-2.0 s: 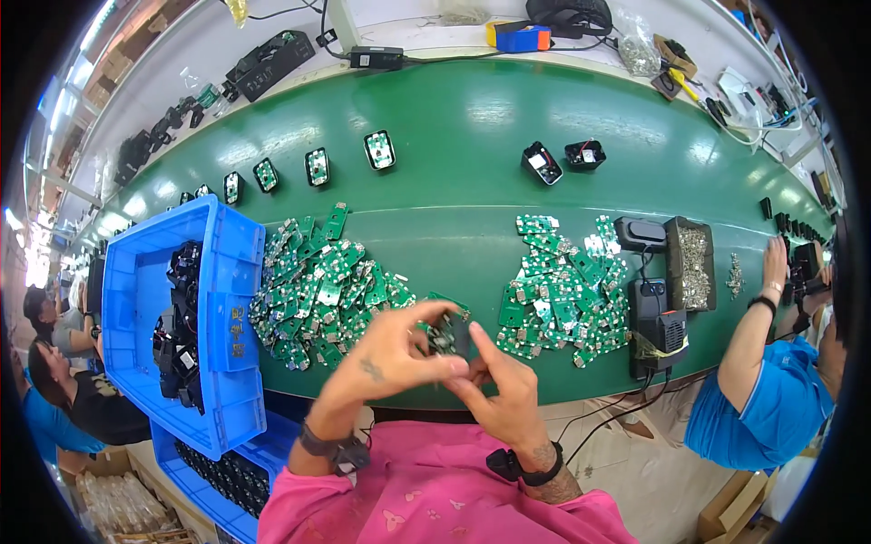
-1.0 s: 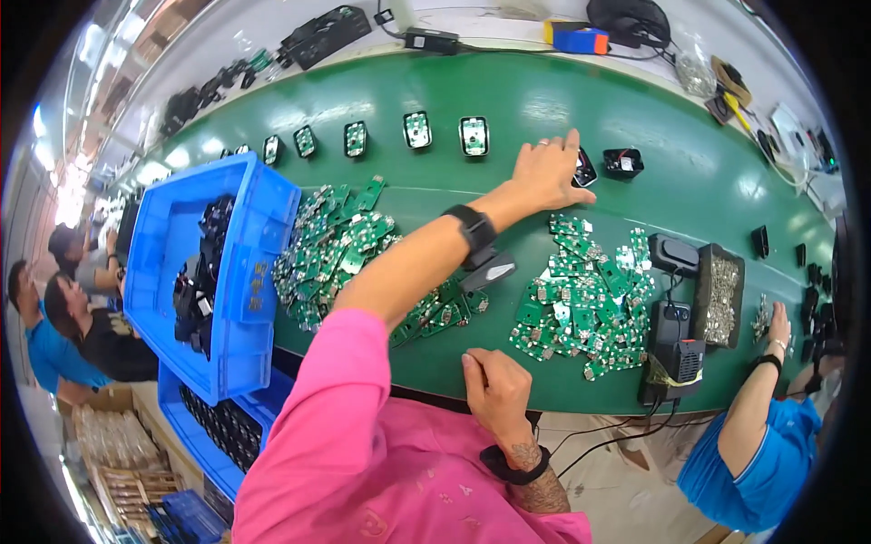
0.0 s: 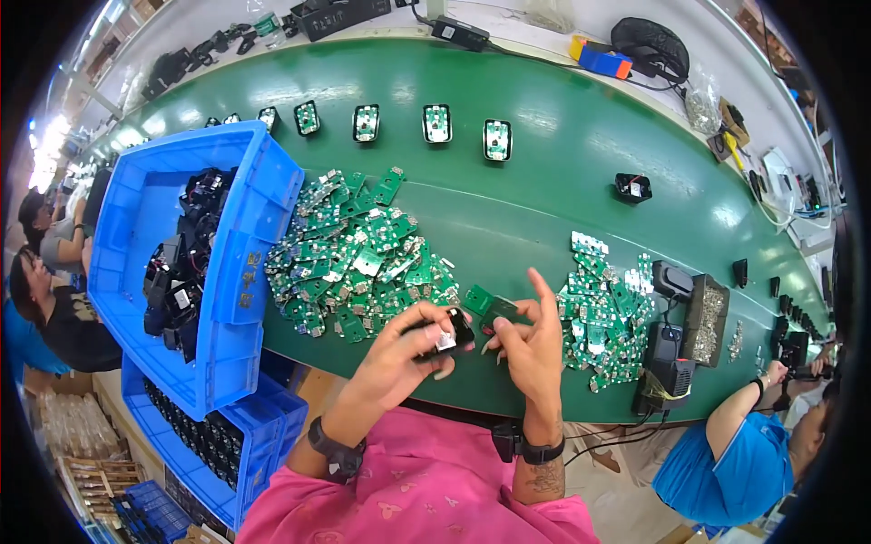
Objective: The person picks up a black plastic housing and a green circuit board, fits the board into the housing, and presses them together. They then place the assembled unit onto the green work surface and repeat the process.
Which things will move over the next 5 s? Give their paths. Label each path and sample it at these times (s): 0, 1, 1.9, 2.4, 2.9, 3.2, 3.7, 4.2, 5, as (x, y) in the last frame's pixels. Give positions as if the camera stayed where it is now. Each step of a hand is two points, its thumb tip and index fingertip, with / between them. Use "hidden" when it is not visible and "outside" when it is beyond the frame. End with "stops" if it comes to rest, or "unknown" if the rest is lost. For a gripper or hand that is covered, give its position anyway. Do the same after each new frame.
black plastic housing: (444, 333) (465, 359) (487, 340) (494, 344) (498, 350) (497, 353) (500, 361) (501, 356) (490, 361)
green circuit board: (504, 314) (487, 342) (487, 351) (490, 359) (482, 371) (478, 375) (474, 379) (481, 375) (478, 366)
left hand: (425, 320)/(442, 325) (478, 341)/(489, 339) (481, 359)/(487, 318) (487, 369)/(487, 319) (478, 375)/(488, 319) (476, 379)/(495, 331) (472, 383)/(496, 333) (475, 382)/(503, 336) (472, 392)/(481, 328)
right hand: (502, 319)/(512, 296) (500, 363)/(502, 348) (518, 365)/(514, 349) (509, 366)/(505, 362) (491, 387)/(496, 386) (490, 389)/(495, 389) (490, 397)/(495, 394) (492, 391)/(494, 389) (503, 375)/(504, 379)

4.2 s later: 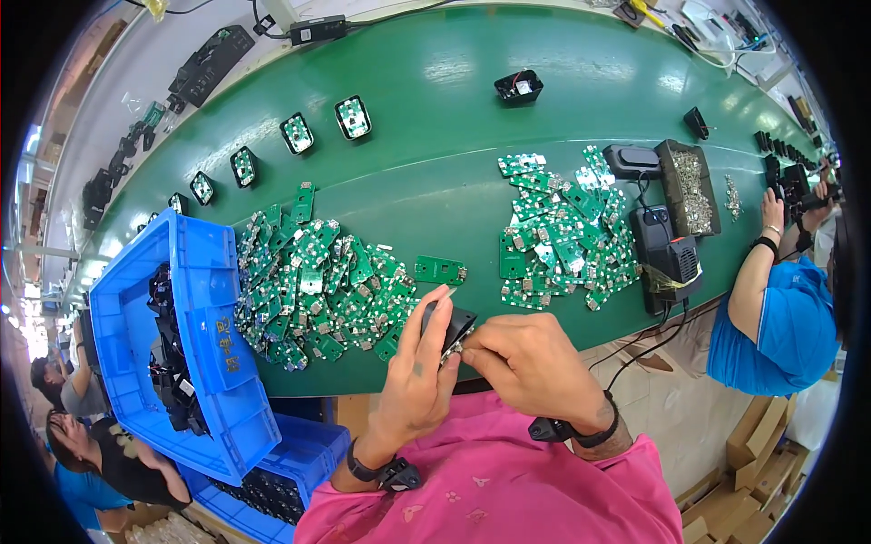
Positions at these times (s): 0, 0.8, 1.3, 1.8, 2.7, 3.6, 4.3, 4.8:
black plastic housing: (450, 324) (445, 328) (458, 334) (456, 304) (453, 300) (462, 291) (387, 118) hidden
green circuit board: (453, 347) (449, 342) (464, 357) (457, 316) hidden (455, 285) (387, 119) hidden
green circuit board: (440, 271) (440, 271) (440, 271) (440, 271) (440, 271) (440, 271) (427, 273) (463, 281)
left hand: (455, 355)/(454, 299) (456, 366)/(437, 299) (458, 350)/(448, 303) (440, 324)/(439, 281) (448, 322)/(435, 305) (459, 297)/(460, 270) (400, 143)/(383, 93) (485, 129)/(458, 82)
right hand: (471, 359)/(475, 354) (478, 337)/(483, 340) (478, 335)/(479, 354) (468, 323)/(477, 334) (463, 317)/(466, 291) (468, 308)/(469, 266) (447, 287)/(446, 261) (463, 293)/(463, 277)

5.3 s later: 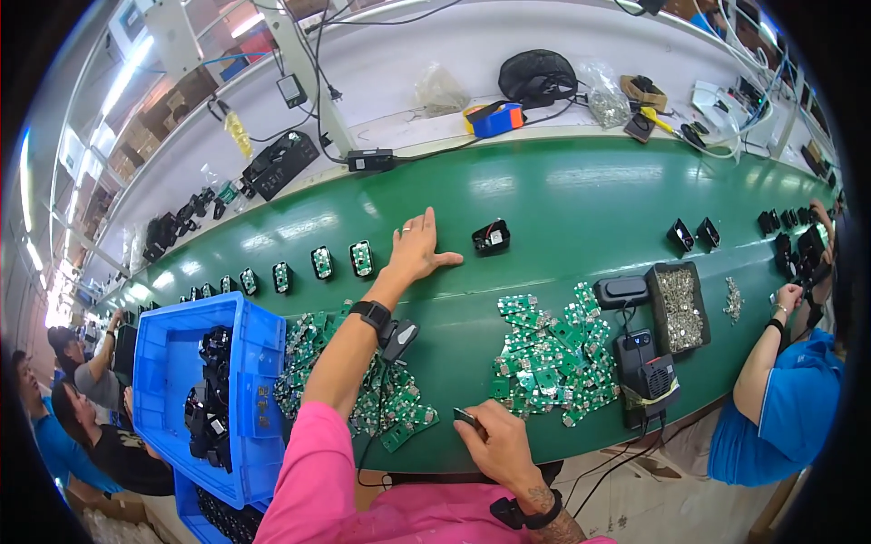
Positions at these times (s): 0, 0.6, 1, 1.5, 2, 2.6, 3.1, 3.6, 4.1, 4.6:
black plastic housing: (491, 238) (491, 238) (483, 242) (453, 389) (436, 422) (432, 409) (430, 417) (429, 418) (437, 434) (434, 434)
green circuit board: (467, 418) (475, 427) (490, 425) (500, 410) (490, 395) (484, 411) (473, 410) (475, 416) (477, 417) (458, 412)
left hand: (462, 263)/(427, 209) (454, 243)/(432, 219) (500, 254)/(483, 237) (486, 395)/(490, 350) (466, 420)/(456, 389) (466, 433)/(461, 386) (471, 432)/(461, 389) (476, 441)/(444, 378) (471, 437)/(476, 416) (460, 426)/(472, 425)
right hand: (462, 424)/(468, 416) (470, 433)/(476, 427) (496, 428)/(499, 423) (523, 403)/(513, 399) (500, 411)/(503, 398) (504, 419)/(505, 411) (493, 417)/(491, 410) (495, 421)/(493, 416) (497, 422)/(495, 416) (479, 429)/(478, 417)

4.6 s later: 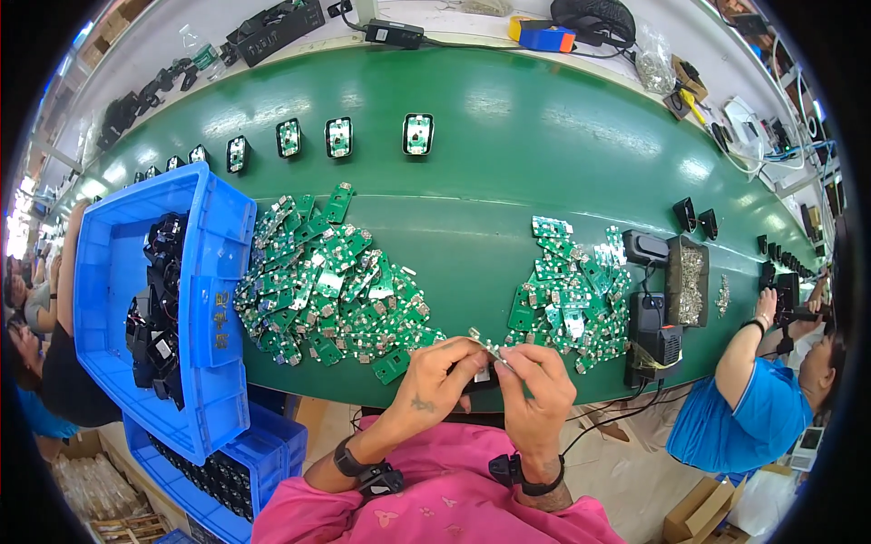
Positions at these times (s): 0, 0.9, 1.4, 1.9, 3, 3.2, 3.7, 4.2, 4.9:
black plastic housing: (476, 377) (479, 351) (478, 344) (480, 352) (466, 353) (471, 355) (461, 341) (469, 344) (477, 353)
green circuit board: (487, 345) (469, 366) (478, 362) (471, 367) (470, 369) (476, 369) (464, 357) (471, 364) (472, 370)
left hand: (479, 360)/(488, 360) (485, 383)/(486, 325) (477, 382)/(482, 324) (472, 372)/(475, 327) (447, 381)/(458, 327) (449, 385)/(471, 335) (449, 370)/(459, 324) (462, 385)/(464, 328) (451, 366)/(472, 328)
right hand: (502, 367)/(507, 353) (490, 382)/(490, 357) (488, 377)/(497, 358) (487, 369)/(478, 357) (478, 386)/(476, 379) (480, 388)/(477, 380) (469, 372)/(468, 367) (482, 372)/(478, 372) (475, 375)/(484, 385)

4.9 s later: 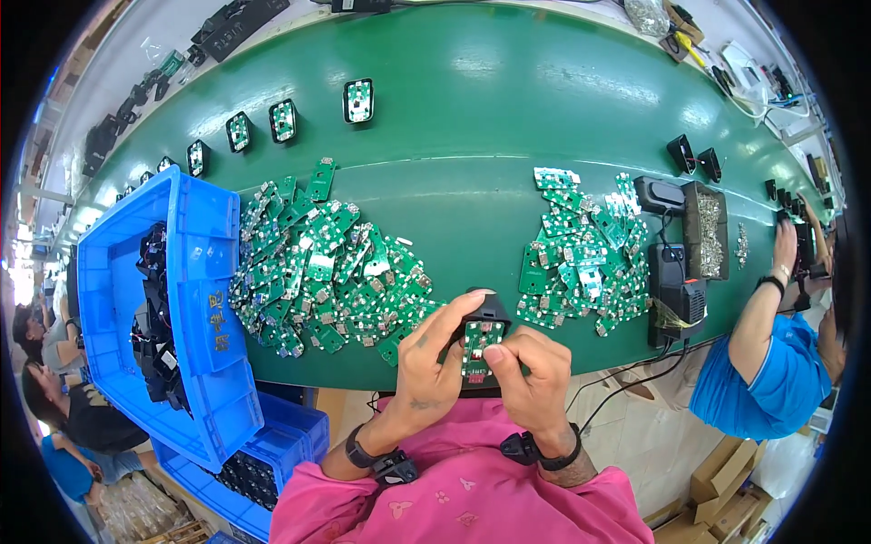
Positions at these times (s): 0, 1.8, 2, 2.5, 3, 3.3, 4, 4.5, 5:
black plastic housing: (485, 326) (461, 330) (462, 321) (403, 105) (381, 101) (369, 100) stops
black plastic housing: (682, 154) (682, 154) (682, 154) (682, 154) (682, 154) (684, 161) (421, 202) (380, 356) (383, 329)
green circuit board: (480, 347) (458, 326) (462, 319) (401, 105) (380, 100) (369, 98) stops
green circuit board: (392, 348) (392, 348) (392, 348) (392, 348) (392, 348) (392, 346) (393, 342) (434, 302) (462, 350)
left hand: (460, 341)/(478, 298) (448, 303)/(462, 290) (472, 330)/(459, 290) (419, 139)/(408, 86) (542, 118)/(532, 59) (650, 172)/(669, 134) (325, 179)/(353, 128) (371, 359)/(357, 296) (405, 332)/(412, 330)
right hand: (486, 350)/(497, 359) (447, 360)/(469, 298) (460, 358)/(475, 297) (454, 350)/(460, 317) (453, 348)/(457, 329) (457, 351)/(460, 335) (425, 356)/(418, 316) (446, 323)/(446, 307) (472, 353)/(473, 317)

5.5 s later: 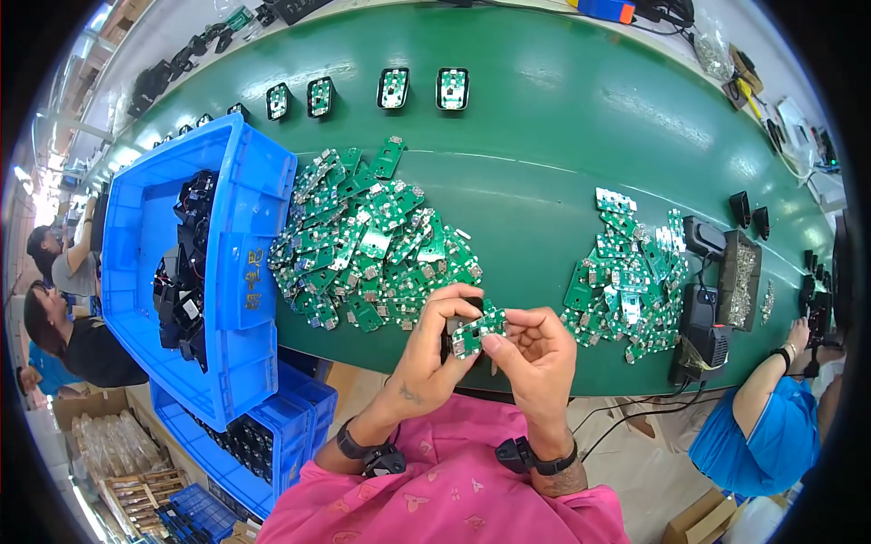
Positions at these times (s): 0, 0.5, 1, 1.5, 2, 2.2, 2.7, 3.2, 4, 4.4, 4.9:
black plastic housing: (463, 324) (472, 316) (498, 328) (493, 328) (493, 335) (496, 337) (500, 341) (494, 342) (484, 345) (492, 339) (495, 348)
green circuit board: (478, 333) (478, 327) (487, 341) (490, 345) (489, 352) (492, 355) (502, 350) (512, 345) (509, 348) (495, 349) (496, 345)
left hand: (473, 352)/(473, 306) (467, 341)/(466, 283) (481, 350)/(489, 289) (474, 353)/(480, 279) (473, 364)/(488, 288) (475, 364)/(493, 291) (480, 362)/(504, 314) (497, 368)/(509, 309) (487, 348)/(506, 304) (474, 343)/(494, 304) (484, 340)/(495, 308)
right hand: (489, 341)/(507, 319) (504, 340)/(509, 323) (501, 349)/(494, 338) (496, 361)/(500, 360) (501, 370)/(505, 369) (499, 372)/(506, 372) (503, 370)/(508, 374) (523, 346)/(522, 342) (525, 346)/(529, 364) (500, 361)/(508, 373) (504, 352)/(516, 336)

